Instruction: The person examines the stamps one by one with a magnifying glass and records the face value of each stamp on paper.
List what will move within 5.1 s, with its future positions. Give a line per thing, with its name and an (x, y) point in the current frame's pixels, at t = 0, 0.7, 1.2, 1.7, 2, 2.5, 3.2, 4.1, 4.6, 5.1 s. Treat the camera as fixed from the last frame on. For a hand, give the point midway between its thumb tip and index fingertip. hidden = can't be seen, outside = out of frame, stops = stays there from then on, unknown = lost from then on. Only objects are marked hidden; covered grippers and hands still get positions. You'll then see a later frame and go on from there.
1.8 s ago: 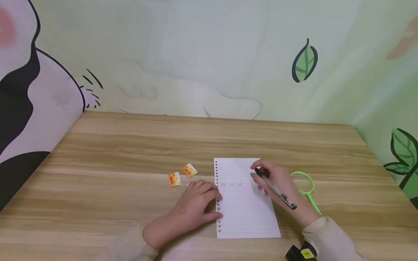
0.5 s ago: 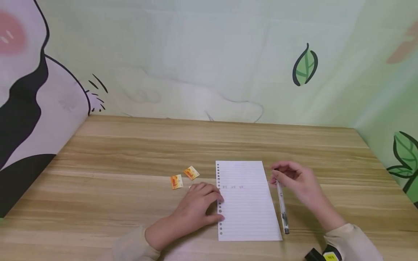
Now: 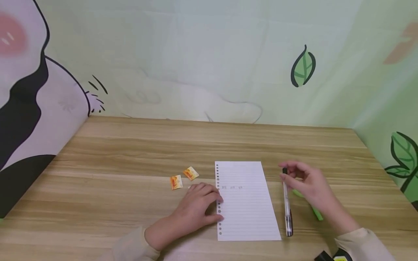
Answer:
clear pen with black grip: (287, 200) (288, 211) (289, 215) stops
left hand: (219, 204) (218, 201) (212, 189) (202, 178) (195, 173) (191, 170) stops
right hand: (271, 169) (269, 179) (269, 182) (269, 183) (269, 184) (268, 185) (269, 185) (278, 178) (286, 176) (299, 191)

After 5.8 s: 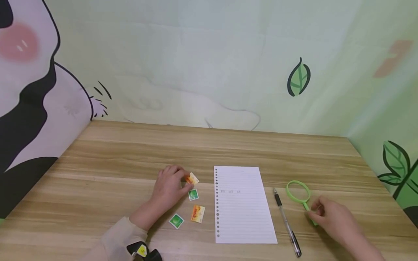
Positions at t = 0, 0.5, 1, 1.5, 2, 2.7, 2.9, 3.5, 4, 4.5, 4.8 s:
green magnifying glass: (304, 202) (304, 201) (305, 196) (303, 186) (284, 172) (242, 165) (230, 167) (214, 177) (212, 185) stops
right hand: (299, 204) (300, 206) (300, 200) (298, 191) (282, 178) (247, 169) (236, 168) (222, 176) (219, 183) stops

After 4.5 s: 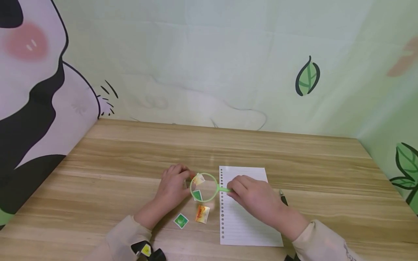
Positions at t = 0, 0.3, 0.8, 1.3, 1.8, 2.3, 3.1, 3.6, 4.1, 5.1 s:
green magnifying glass: (218, 189) (217, 189) (218, 190) (218, 190) (227, 181) (245, 171) (286, 169) (304, 177) (316, 186) (321, 202)
left hand: (194, 177) (195, 177) (195, 177) (194, 176) (195, 177) (196, 177) (196, 177) (197, 175) (204, 178) (223, 204)
right hand: (224, 185) (224, 185) (224, 185) (225, 185) (232, 179) (247, 172) (282, 173) (298, 181) (307, 189) (315, 203)

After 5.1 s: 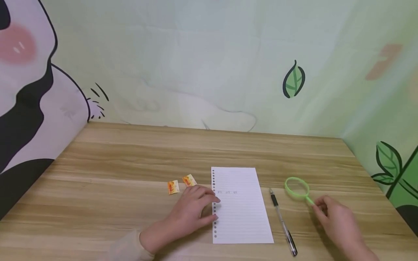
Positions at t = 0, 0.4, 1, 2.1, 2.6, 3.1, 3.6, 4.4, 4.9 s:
green magnifying glass: (306, 196) (300, 200) (297, 204) (301, 195) stops
right hand: (303, 200) (299, 204) (293, 209) (295, 195) (285, 189) (272, 197) (268, 200) (271, 200) (269, 194)

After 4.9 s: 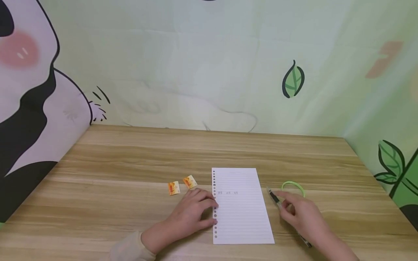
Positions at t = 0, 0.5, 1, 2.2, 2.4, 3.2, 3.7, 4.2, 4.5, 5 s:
clear pen with black grip: (287, 215) (290, 213) (282, 216) (286, 211) (287, 210) (298, 188) (296, 186) (283, 183) (279, 187) (275, 188)
right hand: (270, 194) (272, 194) (272, 199) (274, 196) (275, 195) (275, 187) (266, 177) (252, 171) (247, 174) (240, 178)

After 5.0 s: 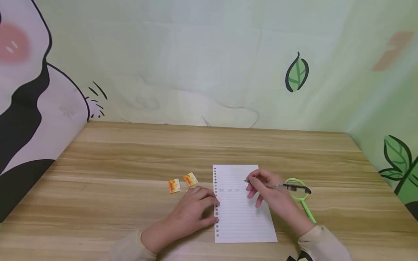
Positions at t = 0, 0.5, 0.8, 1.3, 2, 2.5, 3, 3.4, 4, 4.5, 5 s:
right hand: (242, 176) (242, 183) (243, 183) (244, 184) (245, 183) (247, 185) stops

